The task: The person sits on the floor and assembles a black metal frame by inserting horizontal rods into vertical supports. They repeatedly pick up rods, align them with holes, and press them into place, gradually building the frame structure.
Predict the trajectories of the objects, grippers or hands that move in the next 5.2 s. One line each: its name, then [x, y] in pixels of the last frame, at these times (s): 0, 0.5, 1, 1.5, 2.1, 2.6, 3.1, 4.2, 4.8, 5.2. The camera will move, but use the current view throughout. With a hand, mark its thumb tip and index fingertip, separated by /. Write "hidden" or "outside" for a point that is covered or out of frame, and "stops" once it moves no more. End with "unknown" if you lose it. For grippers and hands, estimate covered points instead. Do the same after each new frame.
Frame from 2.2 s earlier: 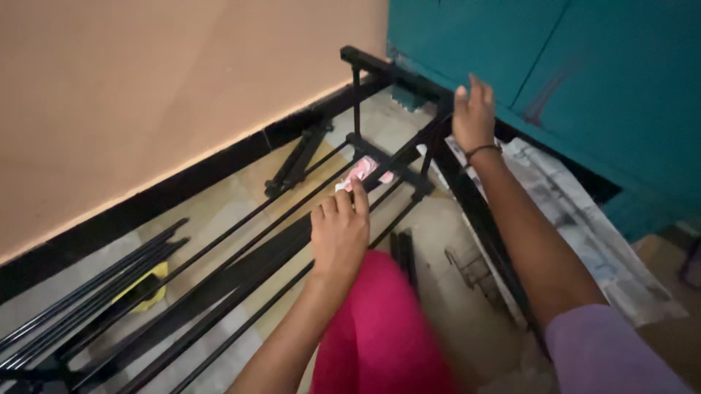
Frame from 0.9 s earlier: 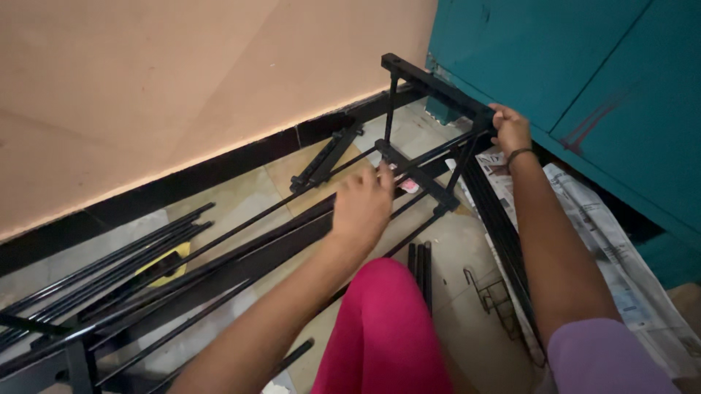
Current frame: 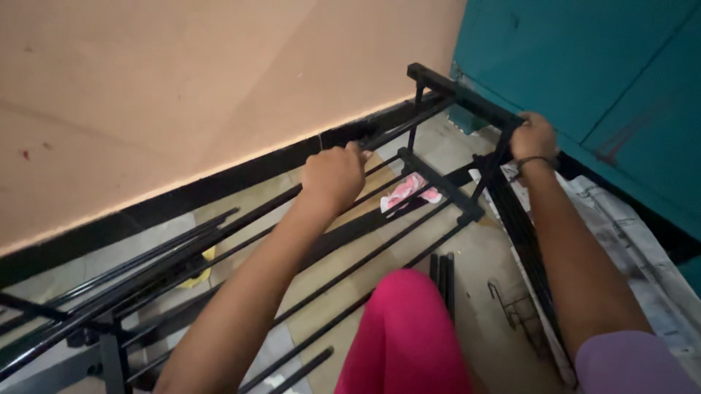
long black metal rod: [263, 210] [278, 202] [285, 196] [294, 198] [298, 195] [294, 194] [274, 193] [183, 253] [180, 254] [200, 243]
partly assembled black metal rack frame: [312, 260] [313, 247] [317, 237] [320, 235] [325, 228] [323, 231] [320, 231] [225, 333] [215, 338] [235, 322]
left hand: [367, 155]/[352, 163] [371, 153]/[356, 156] [373, 149]/[357, 154] [378, 149]/[362, 153] [380, 150]/[361, 155] [380, 146]/[364, 153] [378, 136]/[361, 157] [166, 334]/[157, 314] outside outside
right hand: [523, 122]/[519, 113] [473, 117]/[480, 96] [462, 123]/[481, 97] stops

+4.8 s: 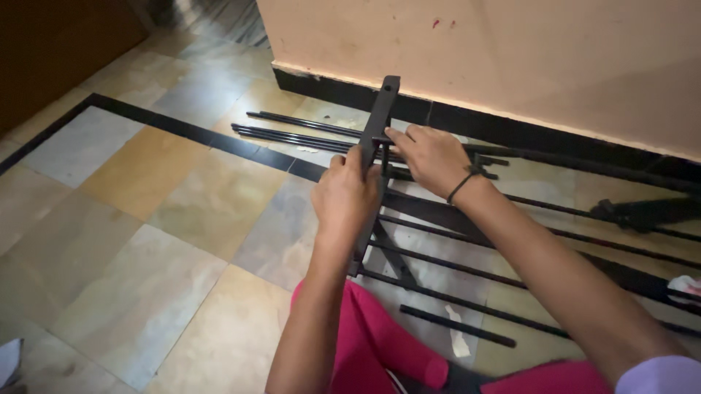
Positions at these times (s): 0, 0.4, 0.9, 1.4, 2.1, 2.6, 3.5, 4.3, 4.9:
long black metal rod: [586, 166] [610, 171] [595, 176] [581, 182] [584, 171] [579, 170] [579, 168] [552, 155] [564, 161]
partly assembled black metal rack frame: [537, 250] [549, 251] [539, 253] [533, 250] [535, 249] [533, 250] [531, 242] [516, 225] [524, 241]
left hand: [376, 169]/[359, 149] [371, 168]/[369, 146] [367, 170]/[369, 145] [366, 173]/[372, 143] [371, 176]/[367, 142] [367, 183]/[370, 144] [233, 99]/[247, 90] [328, 75]/[315, 78] [374, 90]/[352, 88]
right hand: [396, 152]/[390, 135] [399, 153]/[395, 136] [407, 155]/[398, 143] [418, 163]/[389, 148] [414, 155]/[394, 139] [409, 153]/[405, 142] [413, 151]/[428, 152] [414, 149]/[428, 150] [418, 150]/[434, 151]

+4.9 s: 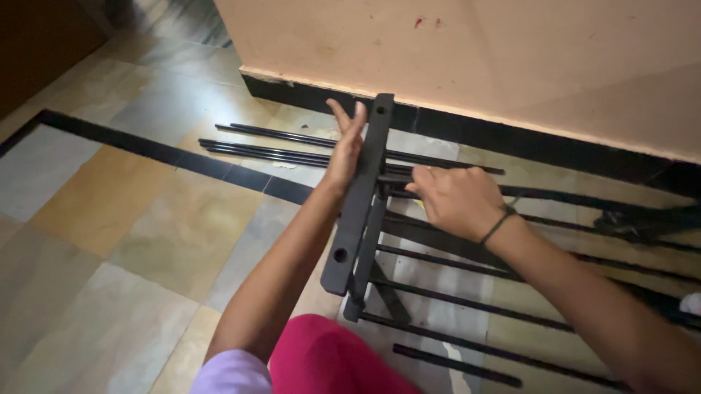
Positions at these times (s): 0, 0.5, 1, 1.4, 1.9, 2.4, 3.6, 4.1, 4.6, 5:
long black metal rod: [586, 201] [621, 198] [699, 208] [621, 189] [647, 197] [647, 197] [700, 201] [686, 199] [677, 206] [663, 200]
partly assembled black metal rack frame: [537, 274] [585, 276] stops
left hand: [354, 114]/[331, 107] [316, 144]/[315, 121] [507, 225]/[507, 171] [552, 160]/[515, 183] [559, 163]/[520, 180] [553, 162]/[521, 182] [600, 195]/[600, 169] [603, 190]/[567, 187] [616, 189]/[546, 201] [616, 192]/[549, 197]
right hand: [409, 187]/[428, 185] [534, 227]/[540, 192] [591, 188]/[588, 185] [565, 172]/[575, 200] [572, 170]/[580, 190] [578, 169]/[583, 192] [653, 199]/[676, 185] [623, 194]/[662, 204] [643, 195]/[692, 234] [627, 207]/[668, 217]

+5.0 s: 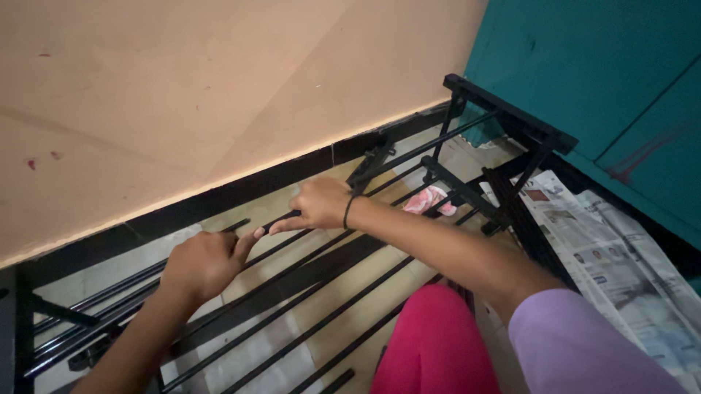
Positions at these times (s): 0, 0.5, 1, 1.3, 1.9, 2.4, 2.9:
long black metal rod: [290, 218] [292, 216] [284, 223] [293, 245] [298, 227] [290, 244] [275, 257]
left hand: [258, 235]/[231, 264] [254, 230]/[237, 264] [244, 241]/[229, 266] [269, 264]/[254, 266] [242, 271]/[225, 266] [132, 358]/[92, 339] outside/[35, 365]
right hand: [277, 236]/[315, 217] [282, 230]/[319, 217] [296, 229]/[331, 209] [295, 257]/[316, 225] [303, 234]/[322, 210] [200, 315]/[217, 287] [143, 340]/[183, 315]

